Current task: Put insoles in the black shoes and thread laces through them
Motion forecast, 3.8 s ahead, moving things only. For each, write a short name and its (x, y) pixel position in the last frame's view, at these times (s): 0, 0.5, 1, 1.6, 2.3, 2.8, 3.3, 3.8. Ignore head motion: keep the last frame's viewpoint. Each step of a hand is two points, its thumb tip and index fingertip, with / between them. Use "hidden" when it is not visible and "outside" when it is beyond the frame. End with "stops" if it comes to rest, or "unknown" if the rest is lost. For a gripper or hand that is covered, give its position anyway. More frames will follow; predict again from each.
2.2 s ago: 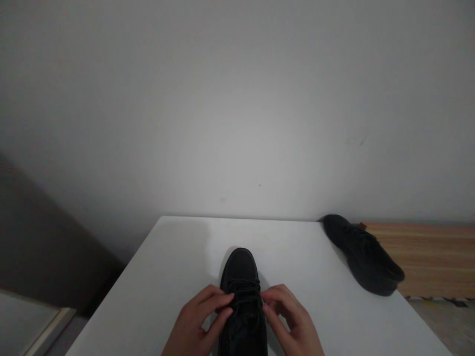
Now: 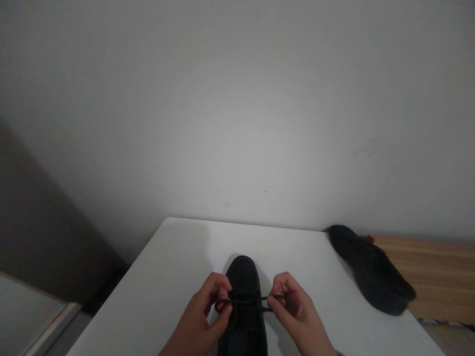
black shoelace: (246, 302) (243, 296) (244, 295) (246, 293) (243, 288) (244, 287) (248, 295) (244, 286)
left hand: (229, 302)/(231, 297) (210, 282)/(211, 283) (224, 318)/(225, 336) (227, 296)/(231, 302) (220, 281)/(223, 277) (195, 278)/(195, 280) (235, 338)/outside (231, 339)/(233, 286)
right hand: (268, 290)/(274, 298) (276, 293)/(284, 303) (272, 309)/(268, 327) (261, 291)/(263, 300) (274, 275)/(278, 269) (304, 263)/(300, 269) (261, 343)/(259, 349) (249, 286)/(245, 287)

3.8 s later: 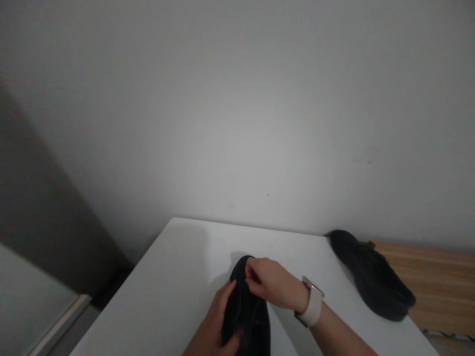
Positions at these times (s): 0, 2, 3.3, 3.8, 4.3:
black leather shoe: (247, 314) (250, 298) (250, 298) (249, 302) (249, 306)
black shoelace: (247, 283) (248, 194) hidden (144, 320) (144, 320)
left hand: (234, 333)/(236, 283) (192, 276)/(188, 240) unknown
right hand: (252, 283)/(248, 284) (240, 170)/(244, 174) unknown

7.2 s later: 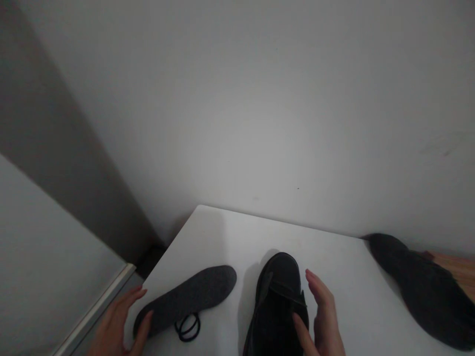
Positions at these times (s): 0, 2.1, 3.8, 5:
black leather shoe: (425, 294) (425, 294) (278, 321) (282, 321)
black shoelace: (416, 263) (416, 263) (416, 263) (278, 309)
left hand: (152, 312)/(149, 295) (184, 217)/(179, 209) (261, 332)/(281, 325) (275, 338)/(283, 340)
right hand: (300, 308)/(306, 280) (444, 344)/(442, 320) (305, 344)/(295, 346) (305, 351)/(288, 335)

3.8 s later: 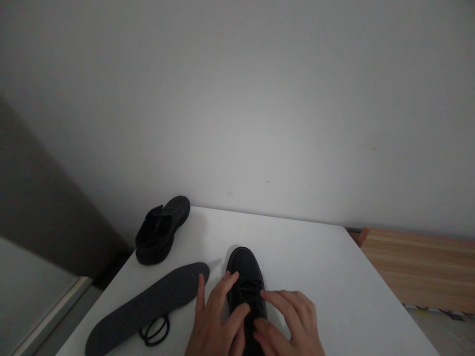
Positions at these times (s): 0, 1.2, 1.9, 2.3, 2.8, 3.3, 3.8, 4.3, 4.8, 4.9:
left hand: (229, 317)/(246, 307) (240, 320)/(246, 320) (235, 313)/(235, 325) (222, 295)/(235, 305) (229, 302)/(235, 306) (237, 281)/(237, 278) (235, 297)/(234, 303) (223, 317)/(227, 320) (233, 307)/(234, 325) (230, 297)/(233, 301)
right hand: (265, 318)/(257, 322) (267, 324)/(251, 314) (272, 298)/(284, 314) (291, 292)/(284, 316) (261, 299)/(262, 311) (274, 280)/(271, 283) (287, 286)/(280, 293) (288, 286)/(280, 293) (271, 310)/(260, 321) (267, 302)/(260, 307)

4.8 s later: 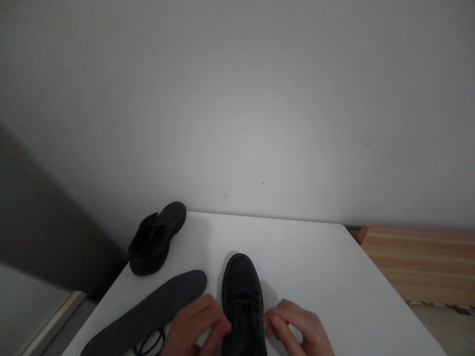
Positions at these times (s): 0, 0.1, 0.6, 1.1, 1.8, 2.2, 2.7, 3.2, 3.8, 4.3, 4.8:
black leather shoe: (243, 312) (243, 312) (242, 312) (243, 312) (251, 272) (249, 271) (245, 274) (246, 275) (244, 274) (246, 276) (247, 278)
black shoelace: (243, 299) (245, 301) (247, 297) (247, 297) (255, 255) (255, 255) (252, 257) (254, 257) (250, 259) (249, 257) (255, 257)
left hand: (228, 319)/(230, 338) (226, 308)/(229, 311) (234, 333)/(234, 302) (230, 328)/(228, 295) (237, 272)/(235, 247) (238, 276)/(236, 252) (239, 282)/(226, 248) (238, 283)/(230, 249) (236, 284)/(227, 250) (237, 289)/(228, 251) (239, 289)/(231, 250)
right hand: (268, 319)/(257, 331) (264, 311)/(257, 316) (264, 291)/(265, 304) (260, 302)/(263, 312) (278, 259)/(273, 262) (282, 261)/(277, 269) (282, 265)/(276, 272) (291, 260)/(284, 266) (282, 276)/(275, 270) (265, 258)/(261, 258) (280, 246)/(273, 260)

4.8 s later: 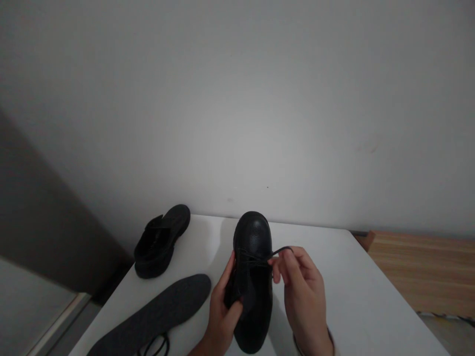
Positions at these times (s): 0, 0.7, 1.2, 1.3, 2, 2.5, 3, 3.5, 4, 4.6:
left hand: (243, 294)/(235, 253) (240, 291)/(231, 254) (239, 293)/(230, 257) (238, 293)/(230, 257) (240, 291)/(231, 255) (239, 293)/(231, 256) (233, 287)/(225, 254) (239, 291)/(230, 257) (242, 292)/(232, 260) (227, 279)/(230, 261)
right hand: (285, 249)/(277, 263) (374, 281)/(331, 307) (266, 293)/(264, 272) (259, 319)/(250, 311) (277, 263)/(272, 264) (298, 253)/(301, 253) (329, 263)/(320, 273) (280, 297)/(274, 261) (286, 295)/(266, 266) (269, 310)/(264, 267)

